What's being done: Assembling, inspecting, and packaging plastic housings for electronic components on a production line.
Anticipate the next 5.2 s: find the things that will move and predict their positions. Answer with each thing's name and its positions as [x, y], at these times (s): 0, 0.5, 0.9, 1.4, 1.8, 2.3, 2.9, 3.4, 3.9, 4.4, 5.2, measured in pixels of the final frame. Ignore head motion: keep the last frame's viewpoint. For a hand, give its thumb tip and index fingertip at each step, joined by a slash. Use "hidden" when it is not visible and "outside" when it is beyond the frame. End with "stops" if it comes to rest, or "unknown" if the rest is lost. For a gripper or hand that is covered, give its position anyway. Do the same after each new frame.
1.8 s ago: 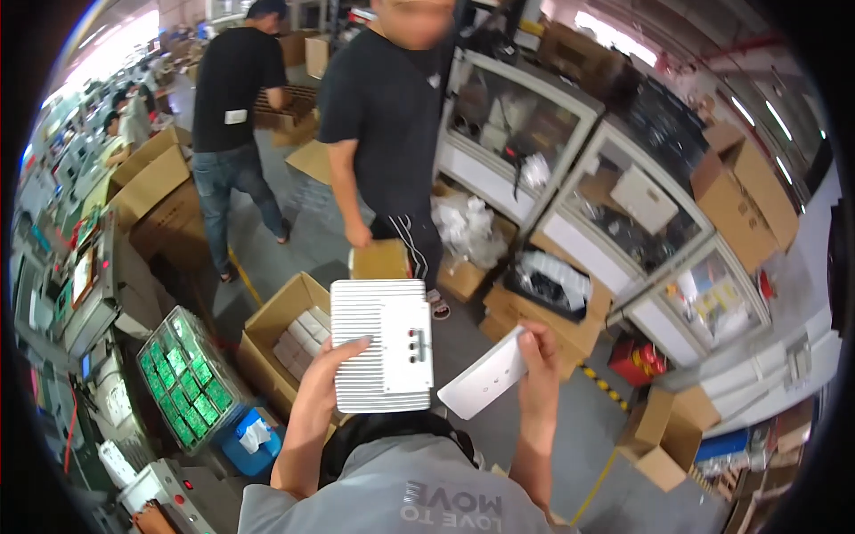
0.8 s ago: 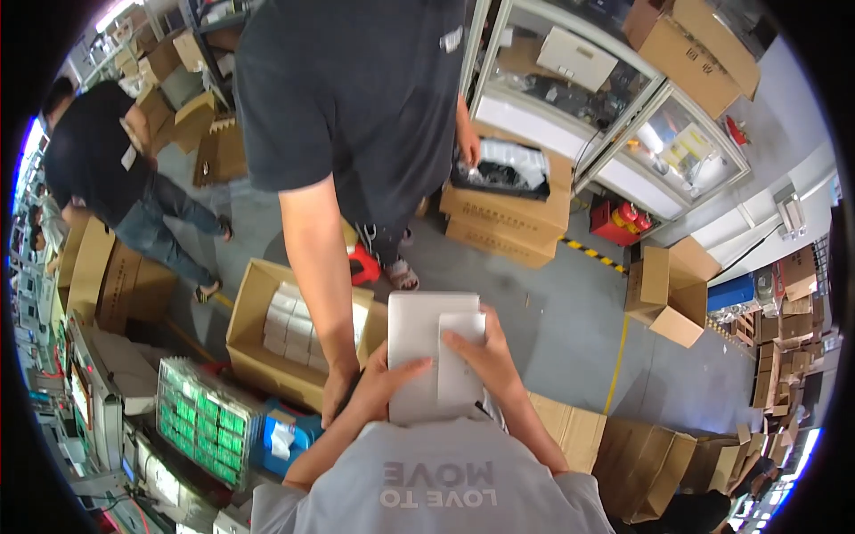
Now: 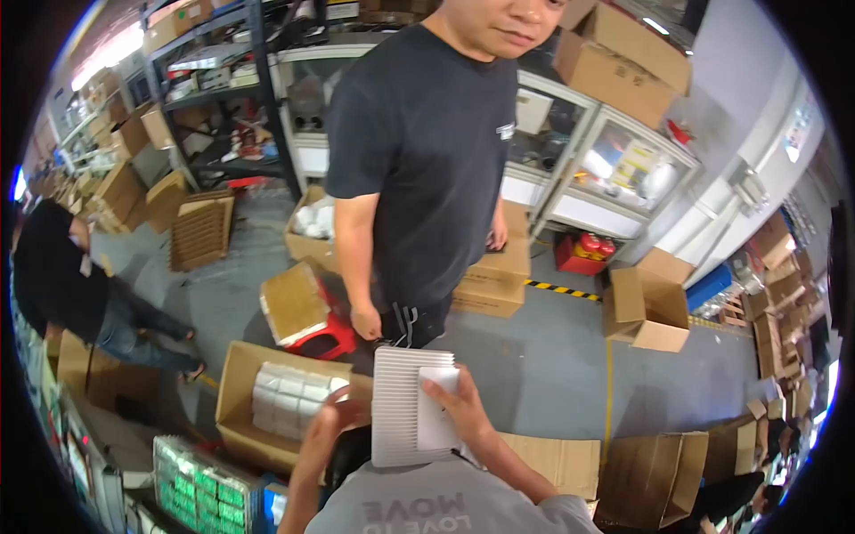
white ribbed plastic housing panel: [412, 406] [442, 411] [461, 406] [433, 418] [417, 441] [428, 440] [425, 442] [390, 391] [279, 454] outside outside
small white cover plate: [438, 407] [462, 414] hidden hidden hidden hidden hidden hidden [283, 432] outside hidden
left hand: [331, 409]/[345, 393] [322, 476]/[326, 465] [295, 436]/[326, 443] [319, 454]/[326, 451] [355, 475]/[347, 452] [379, 489]/[379, 474] [375, 495]/[375, 484] [288, 453]/[297, 450] [294, 464]/[277, 467] outside outside
right hand: [425, 381]/[434, 368] [458, 387]/[450, 382] [475, 384]/[461, 382] [420, 394]/[402, 402] [394, 408]/[385, 414] [403, 411]/[394, 417] [402, 411]/[389, 420] [382, 368]/[375, 380] [258, 436]/[249, 416] outside outside

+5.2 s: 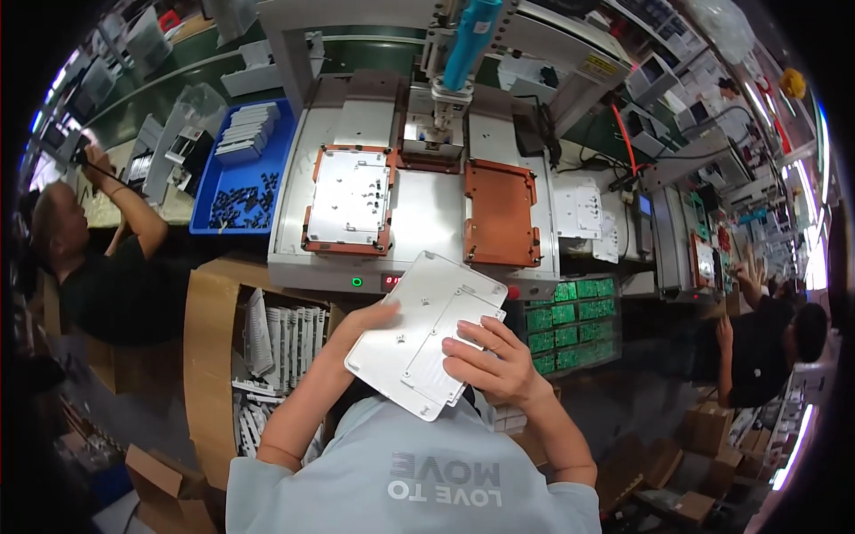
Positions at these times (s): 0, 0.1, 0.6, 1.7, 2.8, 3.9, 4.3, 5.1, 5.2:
white ribbed plastic housing panel: [426, 334] [428, 333] [433, 291] [496, 215] [503, 216] [491, 210] [500, 212] stops
left hand: [398, 306]/[423, 297] [406, 319]/[428, 296] [418, 307]/[406, 272] [497, 261]/[499, 212] [489, 263]/[503, 210] [461, 250]/[481, 196] [456, 245]/[463, 217] [325, 402]/[309, 382] [327, 400]/[313, 381]
right hand: [463, 366]/[454, 362] [470, 357]/[460, 354] [488, 294]/[477, 276] [515, 228]/[527, 228] [532, 191]/[530, 180] [504, 260]/[511, 253] [520, 265]/[525, 257] [526, 259]/[526, 252] [528, 256]/[529, 248]

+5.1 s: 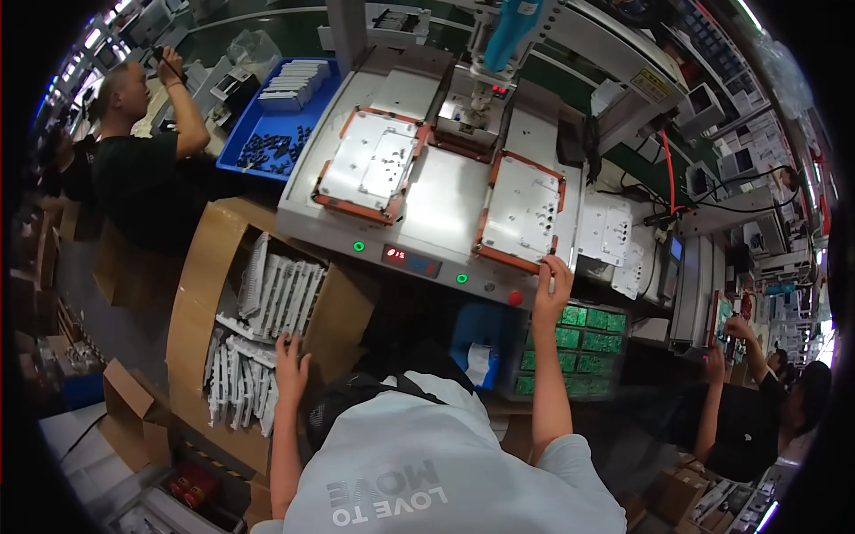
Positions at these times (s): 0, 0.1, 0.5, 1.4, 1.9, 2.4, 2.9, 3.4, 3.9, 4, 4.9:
stack of white plastic housing panels: hidden hidden hidden hidden hidden [228, 379] [237, 372] [238, 370] [238, 367] [246, 370] [247, 396]
left hand: [306, 357]/[295, 332] [308, 355]/[299, 332] [257, 335]/[254, 317] [274, 216]/[273, 199] [258, 261]/[258, 248] [216, 425]/[216, 417] [217, 389]/[226, 386] [232, 385]/[247, 380] [213, 380]/[231, 376] [211, 370]/[227, 365] [225, 377]/[243, 370]
right hand: [546, 267]/[548, 260] [549, 265]/[552, 257] [522, 336]/[527, 324] [363, 419]/[360, 419] [457, 400]/[459, 401] [273, 367]/[276, 367] [244, 337]/[259, 337] [233, 346]/[244, 350] [238, 356]/[249, 356] [240, 358]/[251, 353] [251, 392]/[265, 370]

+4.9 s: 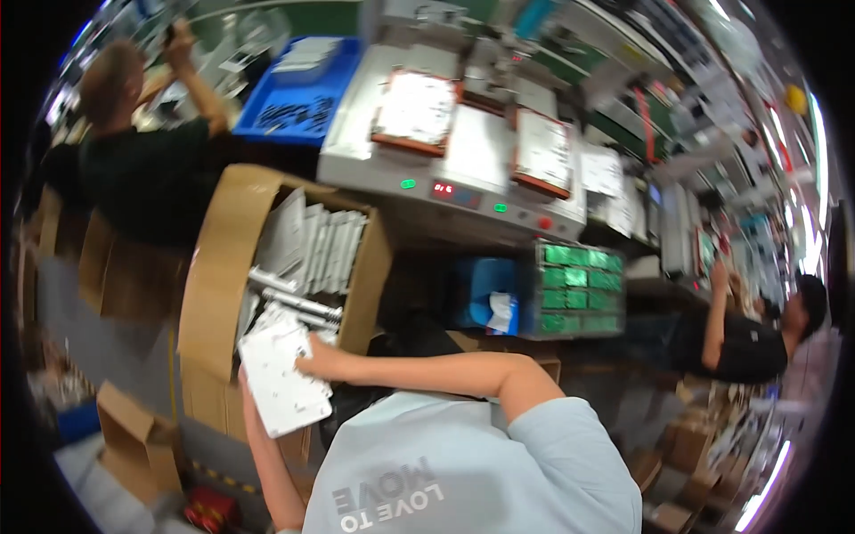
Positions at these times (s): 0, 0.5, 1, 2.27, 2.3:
stack of white plastic housing panels: [283, 374] [290, 324] [525, 258] [618, 282] [624, 277]
left hand: [251, 359]/[271, 349] [245, 342]/[242, 326] [534, 248]/[508, 199] [544, 180]/[537, 184] [534, 172]/[527, 179]
right hand: [293, 363]/[301, 340] [315, 332]/[332, 270] [531, 275]/[531, 255] [607, 301]/[603, 293] [617, 297]/[615, 290]

